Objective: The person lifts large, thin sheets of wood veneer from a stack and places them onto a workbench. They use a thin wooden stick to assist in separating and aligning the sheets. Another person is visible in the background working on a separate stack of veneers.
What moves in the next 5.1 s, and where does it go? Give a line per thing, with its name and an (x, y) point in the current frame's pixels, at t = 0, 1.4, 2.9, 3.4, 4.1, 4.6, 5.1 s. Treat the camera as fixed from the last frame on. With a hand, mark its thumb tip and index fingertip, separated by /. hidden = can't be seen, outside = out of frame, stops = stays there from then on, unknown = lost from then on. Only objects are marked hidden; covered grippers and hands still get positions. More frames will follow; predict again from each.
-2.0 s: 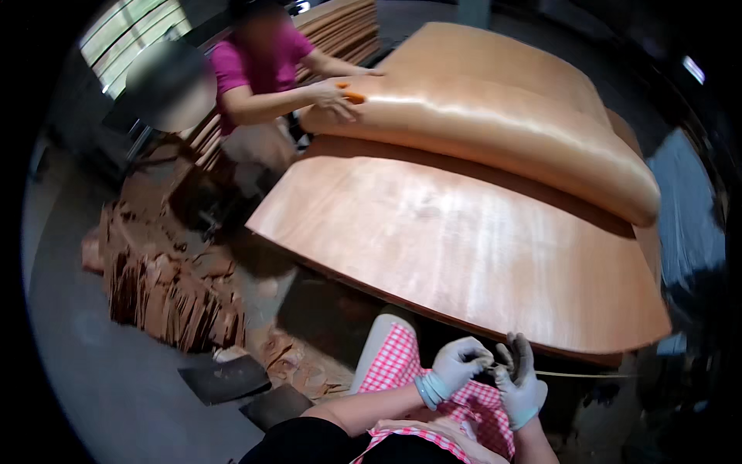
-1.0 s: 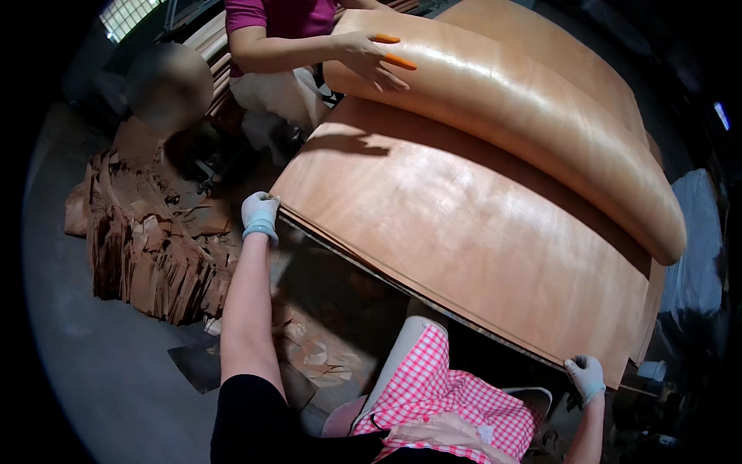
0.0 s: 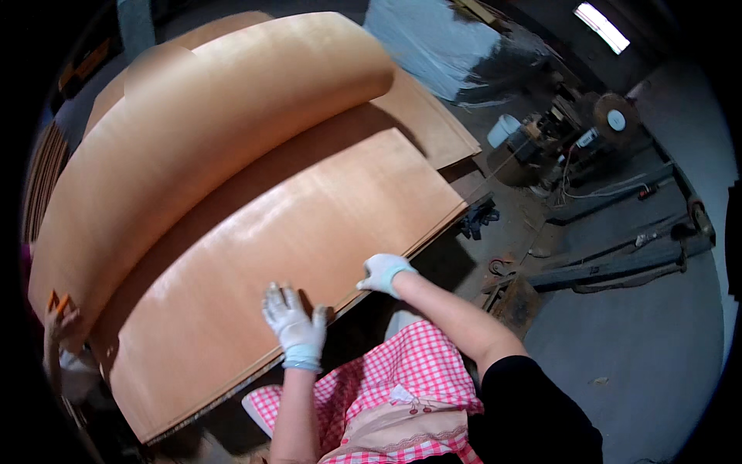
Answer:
thin tan strip of veneer tape: (345, 299) (403, 308) (344, 298) (366, 285) (433, 273) (255, 368) (248, 368)
left hand: (313, 311)/(274, 287) (348, 354)/(342, 349) (333, 302)/(302, 278) (322, 314)/(294, 287) (381, 335)/(371, 323) (184, 405)/(181, 406) (150, 424)/(149, 424)
right hand: (360, 287)/(373, 277) (342, 362)/(338, 352) (352, 293)/(360, 283) (455, 215)/(453, 212) (377, 331)/(377, 326) (366, 294)/(366, 292) (379, 275)/(390, 264)

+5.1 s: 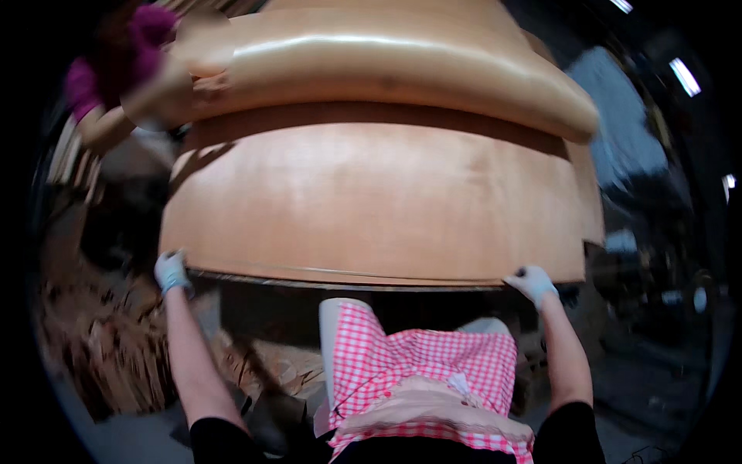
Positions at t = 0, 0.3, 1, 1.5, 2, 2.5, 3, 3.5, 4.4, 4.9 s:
thin tan strip of veneer tape: (350, 275) (424, 279) (497, 280) (594, 287) (543, 316) (338, 285) (392, 278) (487, 278) (588, 291) (534, 311)
left hand: (182, 250)/(179, 249) (268, 234)/(250, 216) (461, 275)/(450, 232) (492, 293)/(490, 276) (465, 318)/(467, 310) (183, 253)/(180, 254) (186, 245)/(172, 243) (472, 275)/(467, 237) (493, 302)/(491, 287) (446, 316)/(443, 315)
right hand: (507, 281)/(516, 280) (495, 281)/(505, 282) (571, 280)/(570, 277) (555, 285)/(556, 283) (468, 324)/(466, 307) (526, 280)/(527, 278) (508, 282)/(516, 280) (506, 281)/(505, 278) (534, 294)/(534, 291) (465, 323)/(463, 311)

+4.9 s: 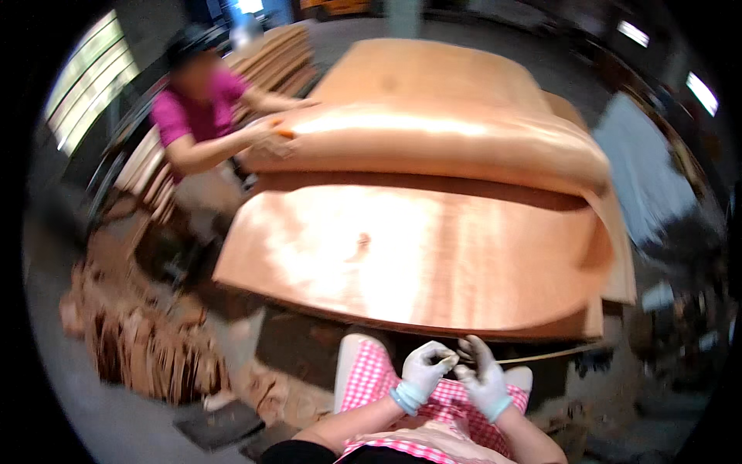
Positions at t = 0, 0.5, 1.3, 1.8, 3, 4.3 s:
thin tan strip of veneer tape: (533, 357) (361, 322) (468, 335) (521, 337) (521, 352) (471, 331)
left hand: (449, 359)/(446, 358) (234, 279)/(230, 282) (450, 321)/(442, 290) (460, 332)/(458, 295) (425, 348)/(424, 347) (438, 317)/(427, 286)
right hand: (463, 365)/(463, 355) (538, 338)/(542, 336) (501, 336)/(510, 335) (590, 335)/(589, 333) (455, 359)/(460, 339) (505, 333)/(516, 335)

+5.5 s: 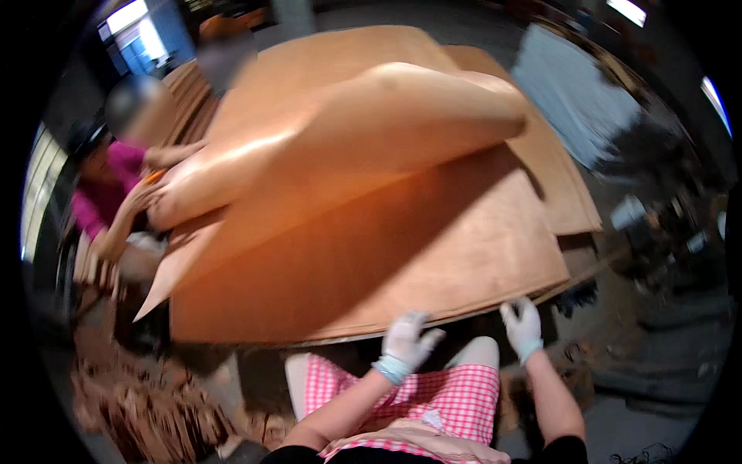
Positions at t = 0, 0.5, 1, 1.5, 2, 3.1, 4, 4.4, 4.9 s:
thin tan strip of veneer tape: (556, 289) (449, 348) (295, 336) (340, 331) (436, 314) (537, 301) (296, 339) (330, 333) (431, 317)
left hand: (437, 334)/(427, 316) (366, 361)/(364, 358) (190, 326)/(190, 330) (191, 324)/(182, 325) (419, 314)/(401, 281) (449, 345)/(441, 326) (191, 331)/(189, 334) (188, 335)/(186, 336) (409, 316)/(388, 282)
right hand: (506, 309)/(508, 305) (361, 366)/(366, 342) (476, 309)/(481, 305) (461, 313)/(477, 310) (451, 312)/(457, 310) (470, 329)/(472, 325) (476, 308)/(485, 304) (458, 305)/(473, 303) (443, 312)/(456, 310)

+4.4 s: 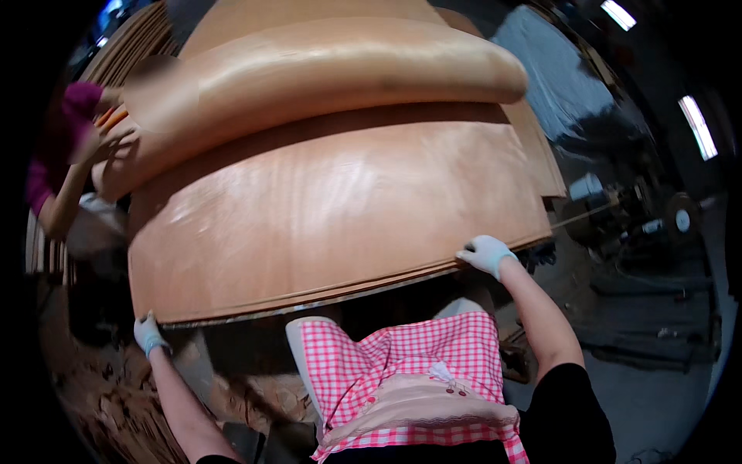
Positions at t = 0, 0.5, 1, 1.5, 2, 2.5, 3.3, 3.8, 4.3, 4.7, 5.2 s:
thin tan strip of veneer tape: (325, 290) (431, 268) (459, 262) (562, 247) (491, 284) (285, 300) (406, 271) (455, 261) (575, 238) (523, 282) (292, 305)
left hand: (150, 310)/(148, 312) (411, 267)/(392, 231) (407, 271)/(389, 236) (424, 275)/(411, 256) (408, 306)/(404, 301) (155, 303)/(155, 308) (351, 265)/(322, 235) (407, 269)/(382, 224) (412, 269)/(386, 241) (461, 309)/(457, 297) (173, 304)/(172, 307)
right hand: (458, 257)/(468, 255) (443, 264)/(451, 261) (538, 242)/(536, 239) (537, 246)/(540, 244) (418, 309)/(413, 294) (479, 256)/(481, 254) (446, 263)/(458, 260) (526, 244)/(524, 241) (544, 240)/(546, 241) (458, 309)/(454, 302) (460, 267)/(461, 265)

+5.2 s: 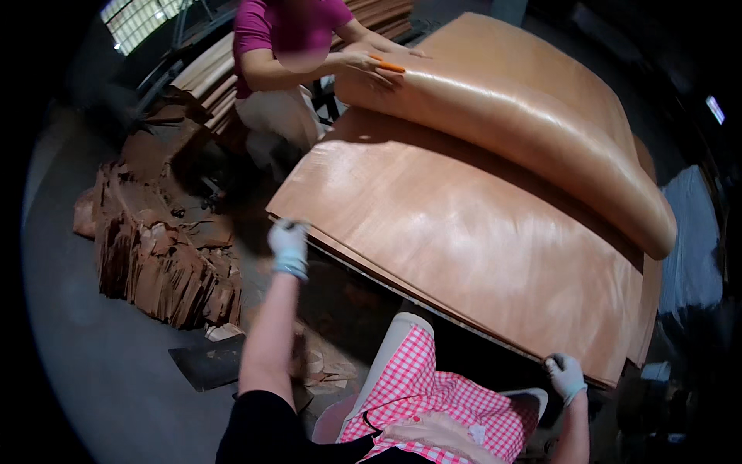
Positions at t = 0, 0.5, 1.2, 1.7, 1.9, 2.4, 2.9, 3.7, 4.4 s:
thin tan strip of veneer tape: (417, 302) (424, 298) (542, 353) (547, 362) (627, 398) (580, 383) (421, 290) (504, 334) (553, 357)
left hand: (311, 224)/(307, 225) (292, 210)/(286, 209) (515, 338)/(524, 297) (507, 340)/(520, 300) (513, 340)/(522, 314) (516, 370)/(520, 361) (302, 217)/(300, 217) (448, 279)/(442, 248) (517, 341)/(525, 304)
right hand: (549, 363)/(548, 362) (549, 360)/(556, 364) (564, 366)/(562, 362) (603, 387)/(603, 388) (605, 384)/(605, 387) (522, 370)/(519, 363) (556, 357)/(555, 357) (542, 353)/(550, 355) (608, 381)/(608, 380)

